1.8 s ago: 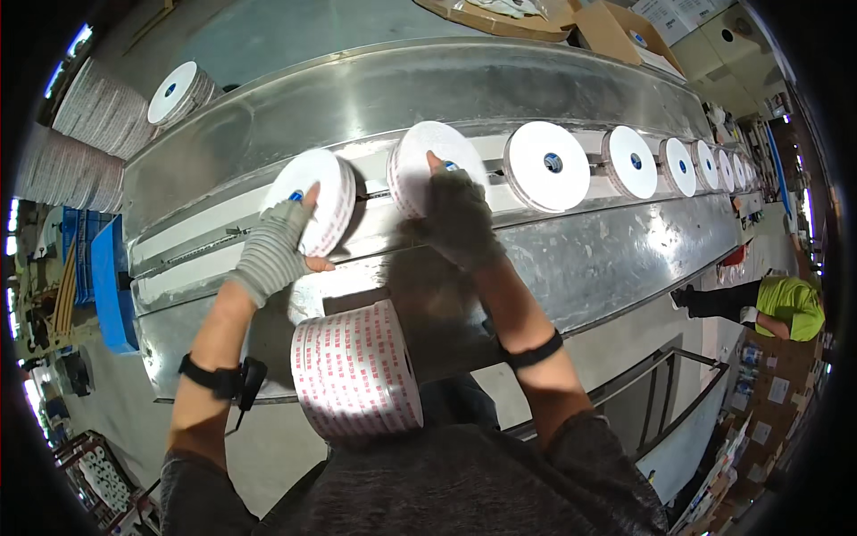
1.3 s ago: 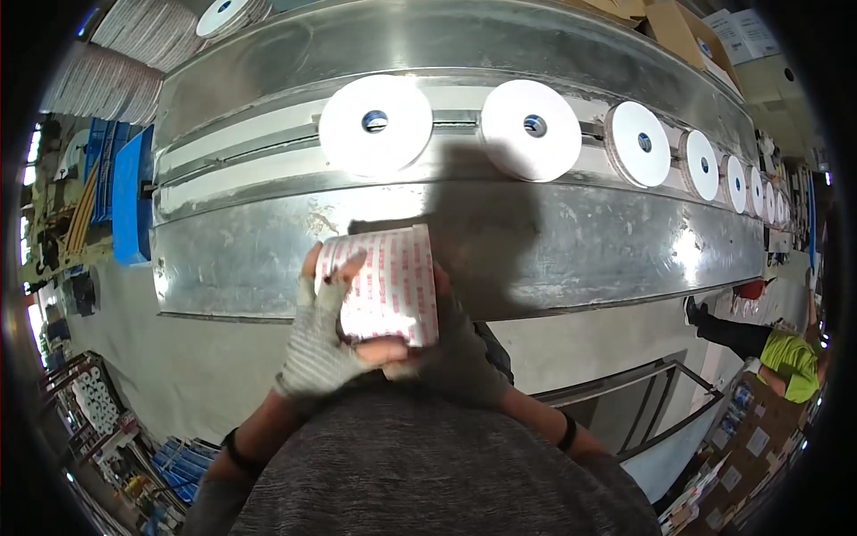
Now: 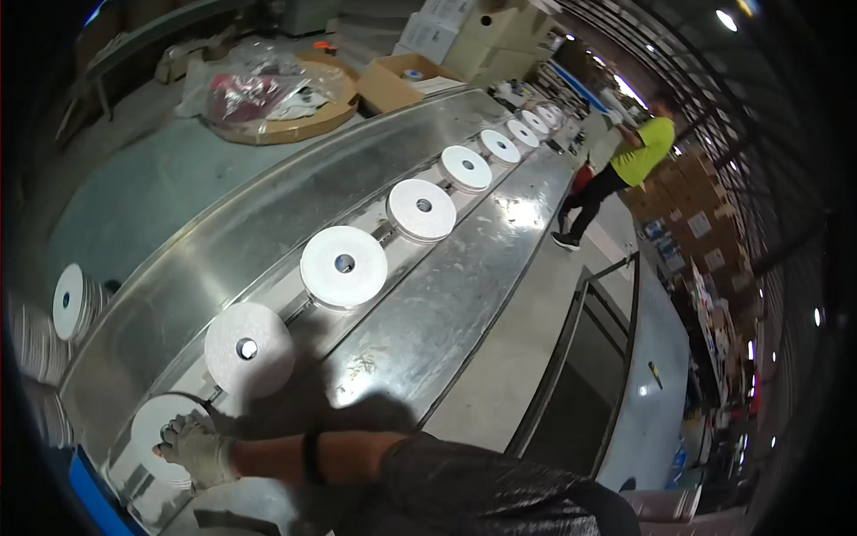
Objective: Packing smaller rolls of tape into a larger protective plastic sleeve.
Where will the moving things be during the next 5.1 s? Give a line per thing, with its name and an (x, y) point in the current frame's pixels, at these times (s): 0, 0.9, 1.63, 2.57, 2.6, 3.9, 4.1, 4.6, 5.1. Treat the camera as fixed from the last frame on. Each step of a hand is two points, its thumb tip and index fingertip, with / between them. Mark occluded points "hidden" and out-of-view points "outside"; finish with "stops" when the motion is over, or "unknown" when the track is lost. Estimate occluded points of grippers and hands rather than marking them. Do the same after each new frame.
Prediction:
short stack of red-printed tape rolls: hidden outside (181, 400) (181, 400) (181, 400) hidden hidden hidden hidden
medium stack of red-printed tape rolls: (78, 303) (78, 303) (92, 278) (109, 279) (116, 305) (254, 535) (239, 534) outside outside
white tape roll with blue core: (171, 440) (155, 463) (231, 314) hidden hidden hidden hidden hidden hidden
white tape roll with blue core: hidden hidden hidden hidden hidden hidden hidden (196, 514) (164, 479)
left hand: outside/(212, 535) outside (46, 346)/(52, 343) unknown
right hand: (204, 489)/(170, 444) (196, 518)/(163, 478) (67, 329)/(57, 288) (101, 247)/(109, 227) (112, 275)/(120, 252) (248, 475)/(232, 436) outside/(247, 510) (221, 486)/(213, 454) (185, 459)/(176, 426)

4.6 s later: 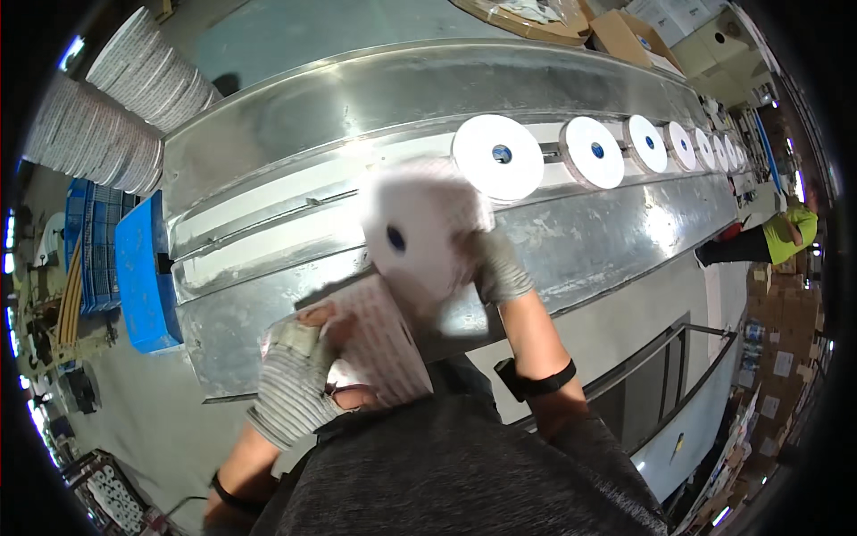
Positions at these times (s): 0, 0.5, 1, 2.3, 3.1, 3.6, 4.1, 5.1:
medium stack of red-printed tape rolls: (359, 348) (343, 343) (339, 353) (324, 354) (324, 354) (281, 322) (192, 318) (156, 323)
white tape roll with blue core: (422, 239) (406, 178) (472, 141) (472, 141) (472, 141) hidden hidden hidden
white tape roll with blue core: hidden (322, 156) (340, 169) (340, 169) (340, 169) (340, 169) hidden hidden
white tape roll with blue core: hidden hidden hidden (312, 188) (412, 147) (412, 147) (412, 147) hidden
white tape roll with blue core: hidden hidden hidden (223, 237) (177, 245) (221, 211) stops
white tape roll with blue core: hidden hidden hidden hidden hidden hidden (209, 220) (248, 211)
left hand: (374, 403)/(334, 316) (335, 249)/(318, 159) (292, 363)/(284, 293) (220, 253)/(210, 236) (188, 283)/(182, 242) (271, 349)/(222, 303) (182, 332)/(155, 302) (160, 343)/(140, 318)
right hand: (446, 235)/(438, 206) (395, 198)/(412, 160) (408, 357)/(412, 290) (305, 241)/(310, 191) (226, 308)/(193, 231) (275, 375)/(279, 289) (233, 266)/(233, 215) (196, 276)/(180, 256)

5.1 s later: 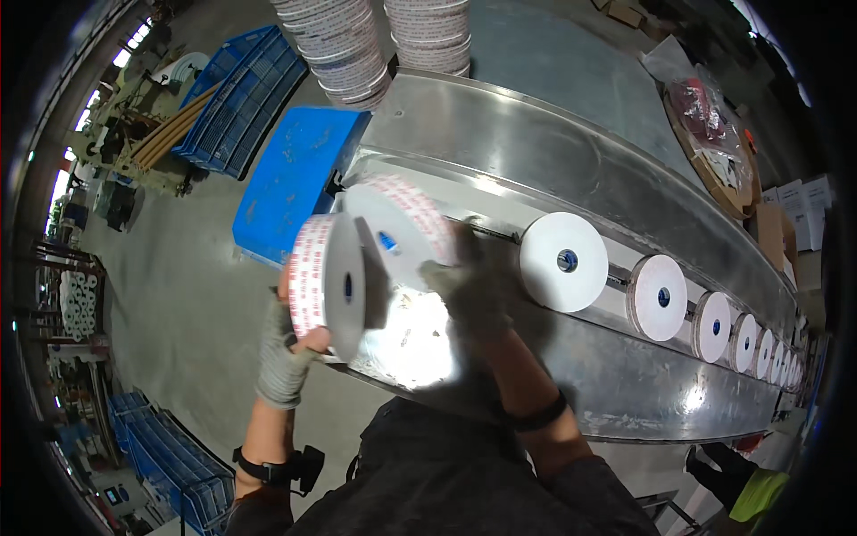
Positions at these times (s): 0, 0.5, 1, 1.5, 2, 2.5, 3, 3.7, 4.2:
medium stack of red-printed tape rolls: (325, 285) (370, 197) (398, 189) (398, 189) (398, 189) hidden hidden hidden hidden
long stack of red-printed tape rolls: (430, 36) (430, 36) (424, 2) (515, 42) (538, 24) (540, 224) (466, 342) (392, 327) (410, 339)
white tape roll with blue core: (398, 234) (474, 228) (528, 226) (528, 226) (528, 226) hidden hidden hidden hidden
small bunch of white tape rolls: hidden hidden hidden hidden hidden hidden hidden (624, 336) (487, 176)
left hand: (335, 332)/(297, 256) (385, 248)/(401, 217) (391, 75)/(382, 63) (418, 54)/(418, 71) (395, 35)/(405, 41) (292, 114)/(317, 100) (340, 283)/(344, 235) (526, 388)/(564, 308) (472, 211)/(465, 168)
right hand: (420, 265)/(426, 232) (483, 257)/(489, 228) outside (580, 1)/outside outside (764, 347)/(764, 323) (563, 421)/(602, 393) (659, 377)/(649, 350) (533, 266)/(544, 249)

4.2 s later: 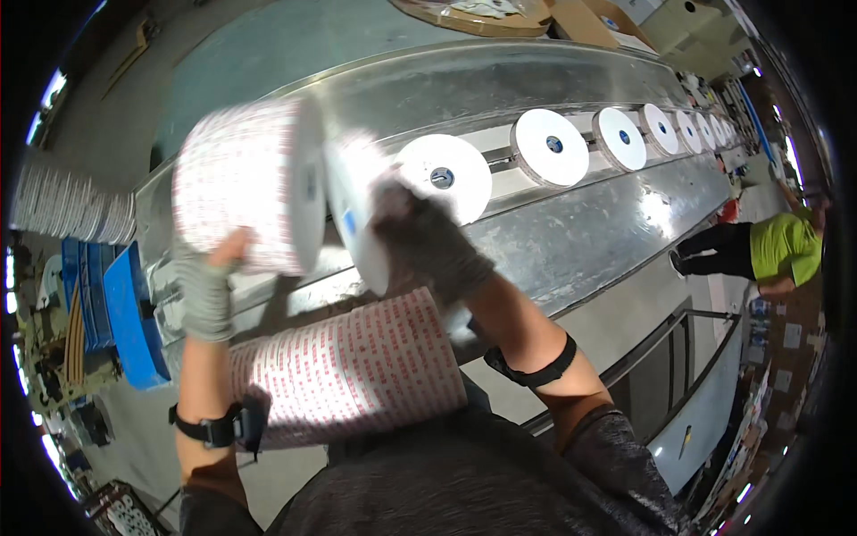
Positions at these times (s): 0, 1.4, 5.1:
extra-long sleeved stack of tape rolls: (74, 208) (74, 208) (74, 184)
small bunch of white tape rolls: (249, 188) (136, 313) hidden
white tape roll with blue core: (364, 214) (261, 238) hidden
left hand: (253, 241)/(230, 198) (134, 328)/(138, 304) (86, 258)/(96, 244)
right hand: (368, 239)/(370, 207) (204, 317)/(190, 264) unknown

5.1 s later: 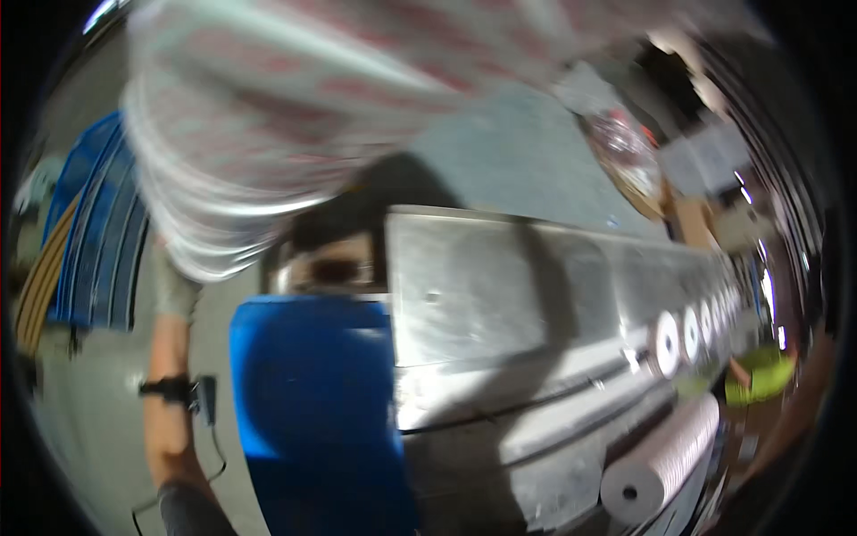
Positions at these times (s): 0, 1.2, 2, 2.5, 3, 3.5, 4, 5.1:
long stack of red-printed tape rolls: (663, 460) (663, 460) (663, 460) (663, 460) (594, 522) (644, 450) (678, 429) (691, 425)
extra-long sleeved stack of tape rolls: (348, 87) (792, 346) (686, 273) (650, 262) (654, 235) stops
left hand: (155, 234)/(177, 220) (737, 304)/(721, 277) (671, 284)/(633, 278) (657, 258)/(626, 234) outside (628, 521)/(592, 522) (731, 396)/(733, 370) (729, 402)/(731, 370)

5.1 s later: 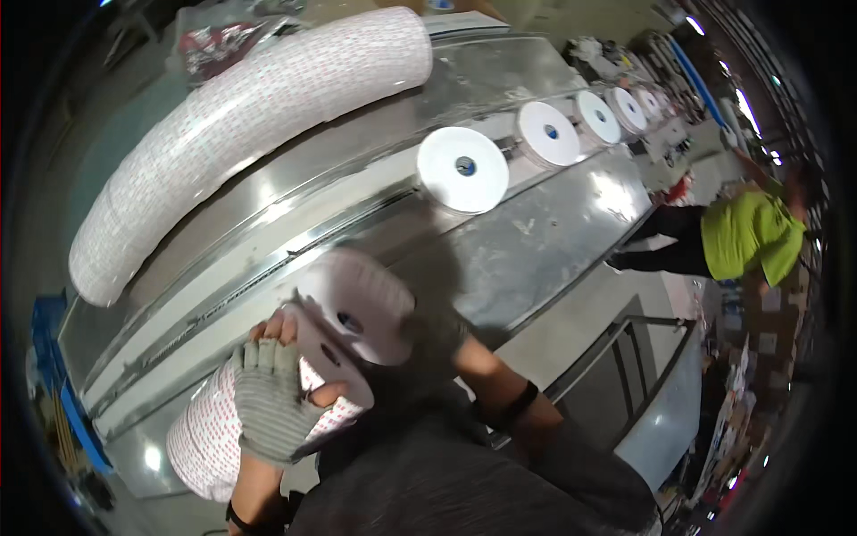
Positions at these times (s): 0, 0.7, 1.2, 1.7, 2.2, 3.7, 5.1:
long stack of red-printed tape rolls: (265, 405) (250, 415) (243, 409) (220, 430) (221, 445) (212, 446) (185, 447)
white tape roll with blue core: (356, 306) (319, 305) (276, 267) (276, 267) (276, 267) hidden hidden
white tape roll with blue core: hidden hidden hidden (261, 266) (225, 301) (225, 301) hidden
white tape roll with blue core: hidden hidden hidden hidden (190, 422) (180, 328) (180, 328)
white tape roll with blue core: hidden hidden hidden hidden hidden (216, 297) (289, 245)
left hand: (346, 389)/(288, 320) (324, 403)/(258, 332) (297, 418)/(235, 353) (253, 454)/(199, 389) (254, 437)/(202, 387) (206, 464)/(163, 415) (128, 372)/(109, 340)
right hand: (361, 374)/(349, 296) (364, 311)/(348, 273) (316, 424)/(301, 351) (261, 333)/(257, 293) (265, 435)/(218, 400) (210, 359)/(203, 317) (210, 337)/(198, 290)

